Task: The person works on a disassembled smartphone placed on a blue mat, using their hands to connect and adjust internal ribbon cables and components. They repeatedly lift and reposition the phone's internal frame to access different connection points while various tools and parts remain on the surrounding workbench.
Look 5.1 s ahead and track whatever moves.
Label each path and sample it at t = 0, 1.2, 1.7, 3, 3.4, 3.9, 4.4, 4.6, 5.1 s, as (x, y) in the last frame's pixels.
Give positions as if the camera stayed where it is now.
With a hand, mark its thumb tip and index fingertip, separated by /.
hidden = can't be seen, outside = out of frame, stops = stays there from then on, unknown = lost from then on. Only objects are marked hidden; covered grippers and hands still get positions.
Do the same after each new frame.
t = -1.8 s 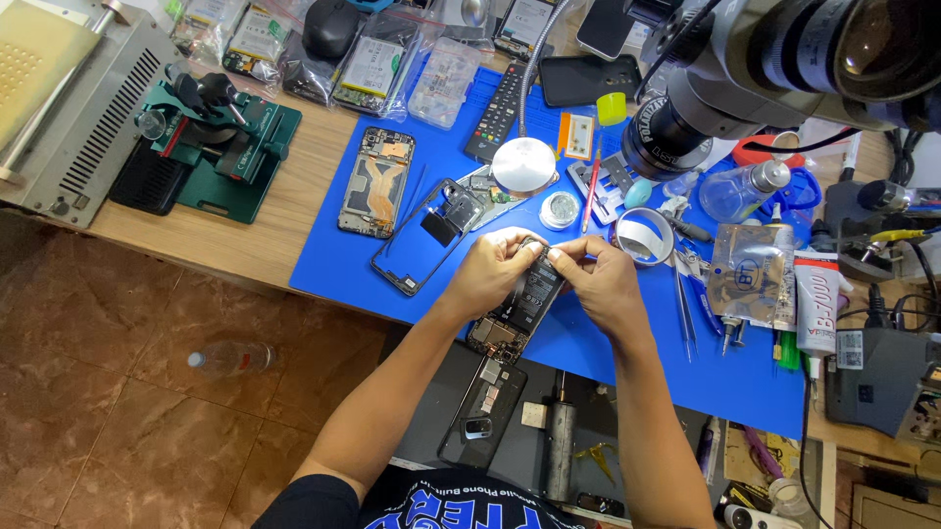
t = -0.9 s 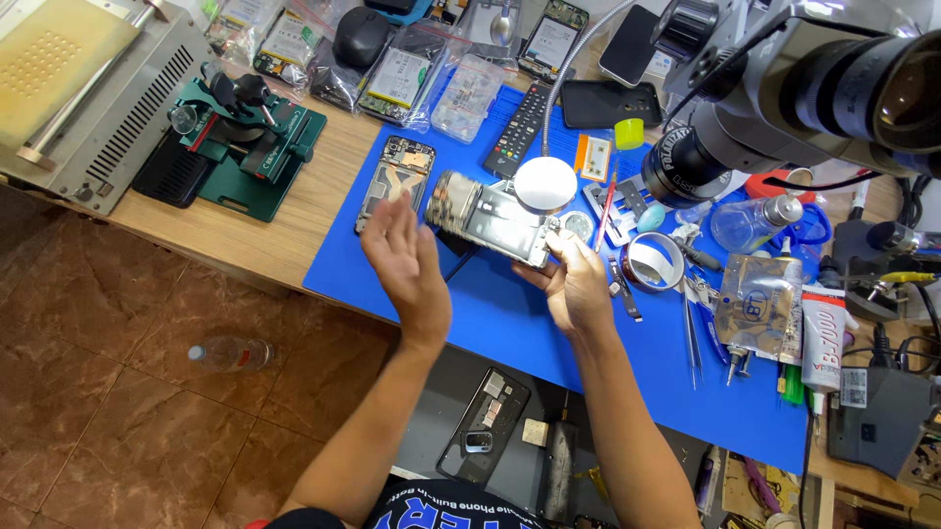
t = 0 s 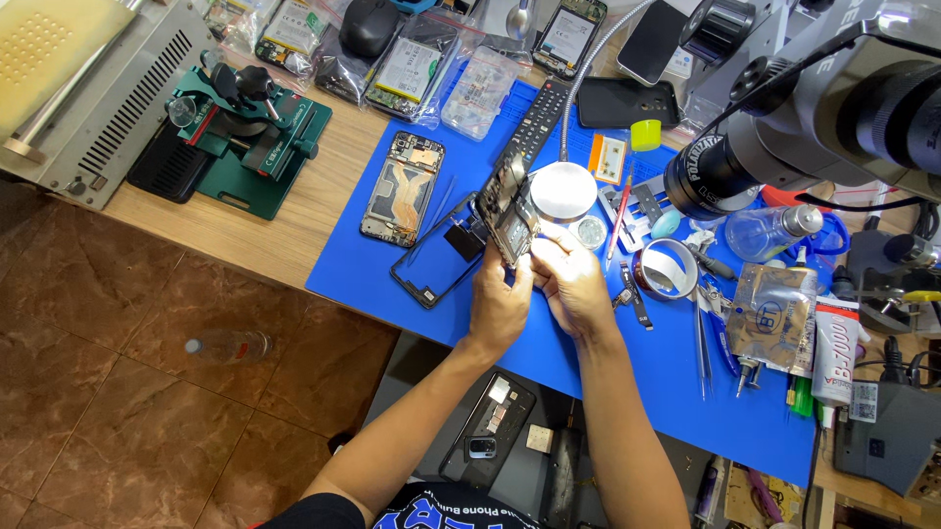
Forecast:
opened smartphone with exposed battery: (509, 210) (506, 219) (508, 218) (475, 214) (477, 216) (519, 237) (536, 242) stops
left hand: (526, 253)/(509, 220) (518, 254)/(518, 238) (512, 264)/(515, 260) (517, 265)/(519, 255) (520, 263)/(521, 247) (541, 274)/(541, 279) (540, 254)/(564, 264) (541, 253)/(564, 265) (582, 295)/(583, 287)
right hand: (531, 242)/(532, 224) (521, 251)/(524, 223) (521, 254)/(525, 227) (538, 251)/(537, 224) (543, 249)/(541, 223) (575, 265)/(568, 257) (584, 263)/(580, 255) (583, 262)/(580, 254) (606, 274)/(599, 260)

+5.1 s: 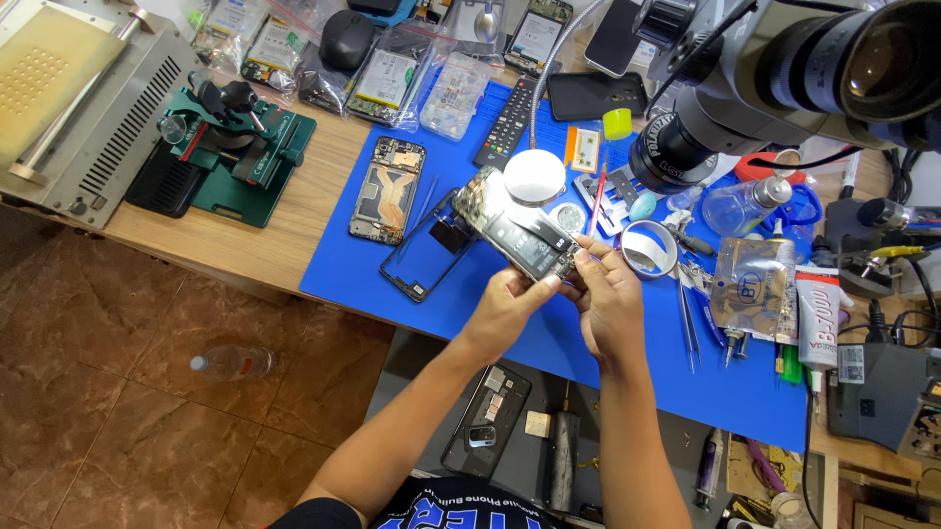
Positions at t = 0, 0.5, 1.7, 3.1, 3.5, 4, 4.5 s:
opened smartphone with exposed battery: (516, 228) (541, 326) (531, 277) stops
left hand: (561, 276)/(564, 269) (525, 254)/(562, 279) (535, 233)/(545, 232) (529, 235)/(534, 229) (527, 238)/(531, 233) (525, 239)/(531, 236) (529, 244)/(535, 244)
right hand: (585, 255)/(578, 243) (574, 264)/(555, 263) (560, 233)/(562, 231) (554, 232)/(556, 231) (551, 239)/(555, 232) (552, 244)/(554, 240) (556, 245)/(560, 244)

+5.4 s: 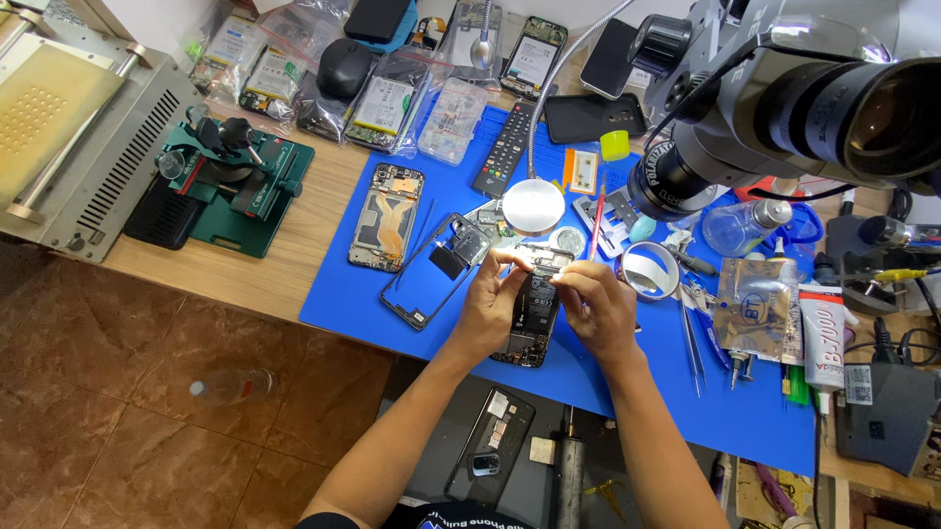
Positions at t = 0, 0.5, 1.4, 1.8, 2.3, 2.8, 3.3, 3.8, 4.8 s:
left hand: (528, 274)/(534, 274) (527, 269)/(529, 268) (528, 268)/(531, 260) (527, 266)/(530, 258) (536, 268)/(531, 233) (528, 262)/(544, 244) (533, 263)/(549, 257) (517, 253)/(535, 254) (529, 258)/(541, 256)
right hand: (553, 277)/(553, 274) (556, 272)/(560, 269) (555, 271)/(561, 264) (552, 272)/(556, 265) (558, 268)/(559, 263) (560, 265)/(563, 263) (559, 277)/(565, 272) (552, 264)/(553, 263) (547, 267)/(550, 255)

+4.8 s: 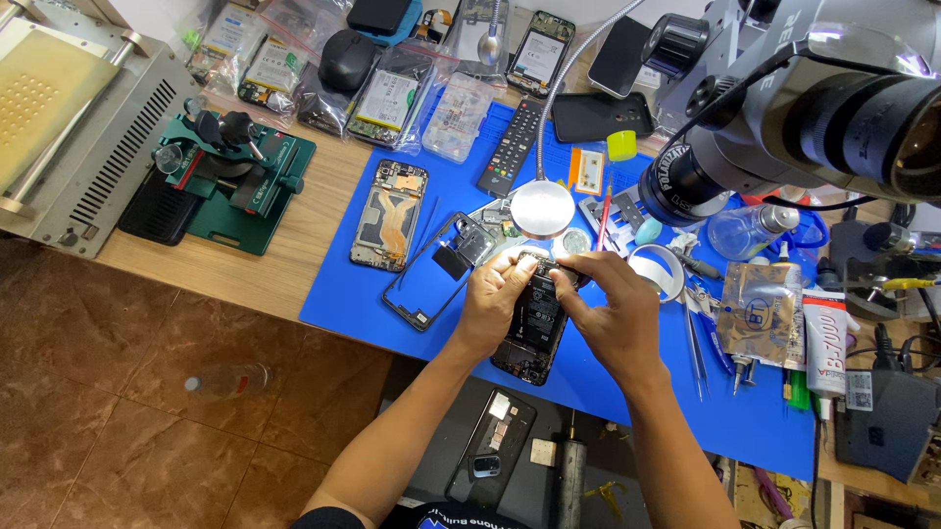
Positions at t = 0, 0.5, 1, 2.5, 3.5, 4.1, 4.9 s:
opened smartphone with exposed battery: (535, 320) (534, 316) (535, 316) (523, 339) stops
left hand: (536, 260)/(548, 259) (540, 255)/(548, 245) (541, 263)/(548, 255) (538, 286)/(552, 293) (538, 291)/(552, 269) (546, 285)/(549, 287) (543, 288)/(538, 289)
right hand: (556, 271)/(559, 258) (555, 261)/(559, 257) (559, 268)/(569, 257) (564, 294)/(563, 290) (571, 289)/(571, 283) (580, 273)/(573, 263) (561, 286)/(556, 283)

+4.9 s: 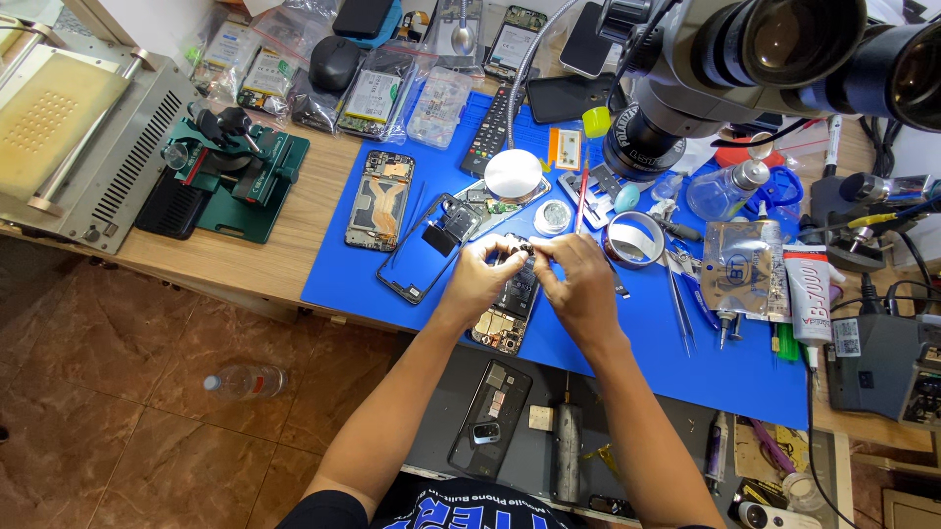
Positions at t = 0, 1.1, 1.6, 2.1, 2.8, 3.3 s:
opened smartphone with exposed battery: (509, 300) (510, 298) (511, 298) (514, 297) (512, 301) (579, 331)
small dark circuit board: (526, 248) (525, 243) (530, 248) (533, 247) (659, 261) (646, 259)
left hand: (527, 257)/(522, 258) (523, 254)/(523, 245) (527, 265)/(526, 254) (527, 261)/(528, 251) (519, 267)/(529, 232) (624, 321)/(631, 286)
right hand: (539, 248)/(533, 245) (531, 255)/(532, 254) (532, 258)/(539, 258) (535, 257)/(539, 260) (676, 252)/(674, 246) (670, 266)/(673, 256)

